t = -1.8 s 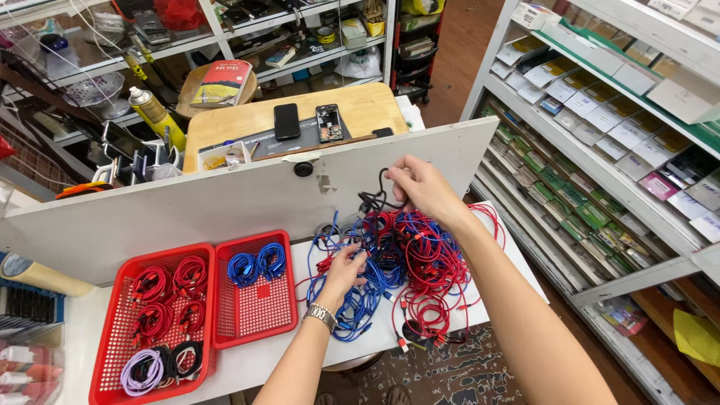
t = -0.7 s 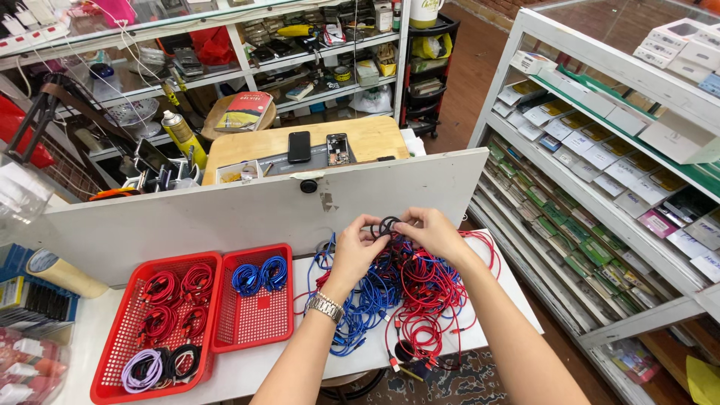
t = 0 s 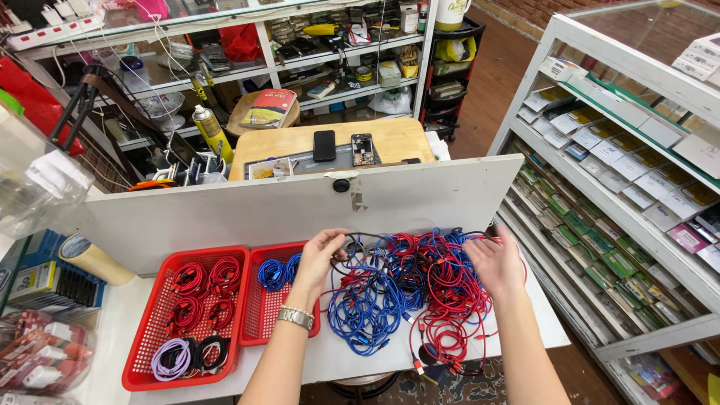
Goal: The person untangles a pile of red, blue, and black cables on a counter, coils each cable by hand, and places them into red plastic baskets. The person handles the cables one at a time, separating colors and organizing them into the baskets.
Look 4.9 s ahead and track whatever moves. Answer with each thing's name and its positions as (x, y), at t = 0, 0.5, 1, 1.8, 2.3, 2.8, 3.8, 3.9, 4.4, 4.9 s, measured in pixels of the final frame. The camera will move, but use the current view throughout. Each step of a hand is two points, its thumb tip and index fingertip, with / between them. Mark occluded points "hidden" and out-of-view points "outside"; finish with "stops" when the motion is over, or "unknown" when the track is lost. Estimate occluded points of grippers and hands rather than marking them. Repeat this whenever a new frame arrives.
black cable: (377, 236) (389, 261) (375, 267) (425, 225) (388, 227) (365, 235) (408, 240) (411, 228) (420, 239) (356, 200)
left hand: (342, 236)/(347, 232) (378, 268)/(383, 263) (353, 261)/(357, 256) (330, 241)/(333, 249) (377, 222)/(384, 237) (355, 201)/(370, 206) (398, 231)/(404, 258) (392, 216)/(403, 234) (402, 237)/(395, 264) (374, 201)/(372, 208)
right hand: (492, 228)/(478, 235) (403, 252)/(400, 247) (403, 242)/(401, 264) (503, 193)/(499, 210) (397, 235)/(394, 243) (371, 259)/(365, 275) (442, 220)/(435, 235) (438, 228)/(426, 240) (469, 225)/(459, 235) (369, 292)/(361, 303)

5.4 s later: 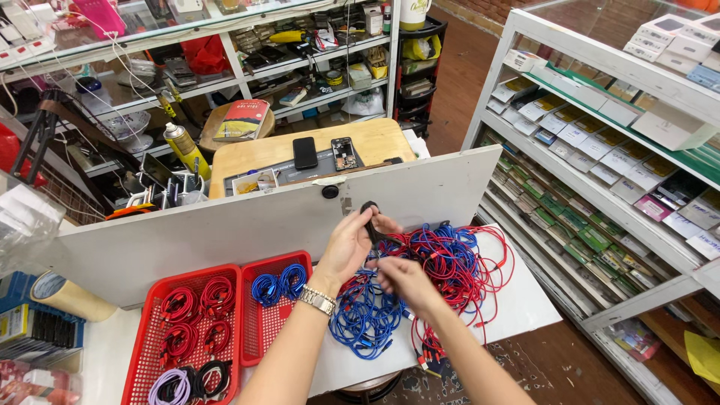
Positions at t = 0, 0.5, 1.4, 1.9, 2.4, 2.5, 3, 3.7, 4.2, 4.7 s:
black cable: (371, 223) (384, 240) (392, 243) (385, 234) (379, 242) (367, 238) (294, 264) (212, 370) (216, 365) (220, 372)
left hand: (369, 212)/(379, 219) (382, 236)/(384, 251) (386, 243)/(392, 245) (387, 239)/(382, 238) (373, 241)/(377, 241) (364, 235)/(364, 235) (290, 265)/(284, 263) (200, 379)/(193, 376) (215, 339)/(205, 335) (323, 279)/(318, 279)
right hand: (380, 263)/(368, 266) (395, 240)/(391, 233) (411, 232)/(412, 224) (398, 236)/(402, 228) (397, 237)/(380, 233) (392, 231)/(376, 230) (309, 260)/(305, 254) (216, 356)/(209, 350) (219, 340)/(220, 332) (378, 280)/(382, 265)

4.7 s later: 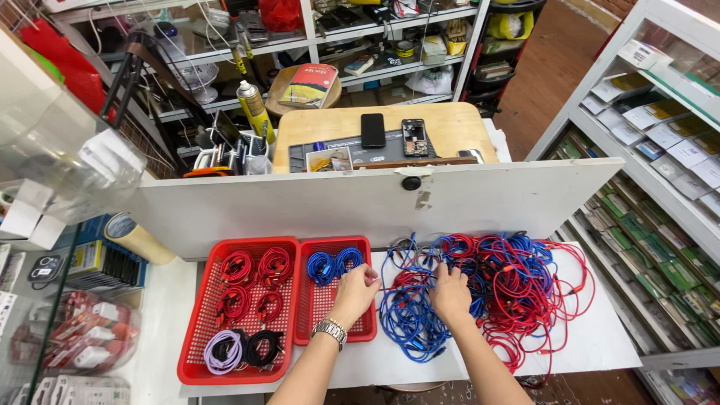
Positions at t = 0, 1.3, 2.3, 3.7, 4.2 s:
blue cable: hidden (469, 258) (472, 254) (514, 217) (483, 271)
left hand: (379, 280)/(374, 278) (435, 232)/(444, 243) (450, 251)/(449, 262) (461, 260)/(457, 257) (480, 285)/(476, 261)
right hand: (432, 288)/(438, 273) (483, 259)/(469, 253) (498, 245)/(486, 249) (567, 257)/(560, 268) (497, 268)/(488, 271)

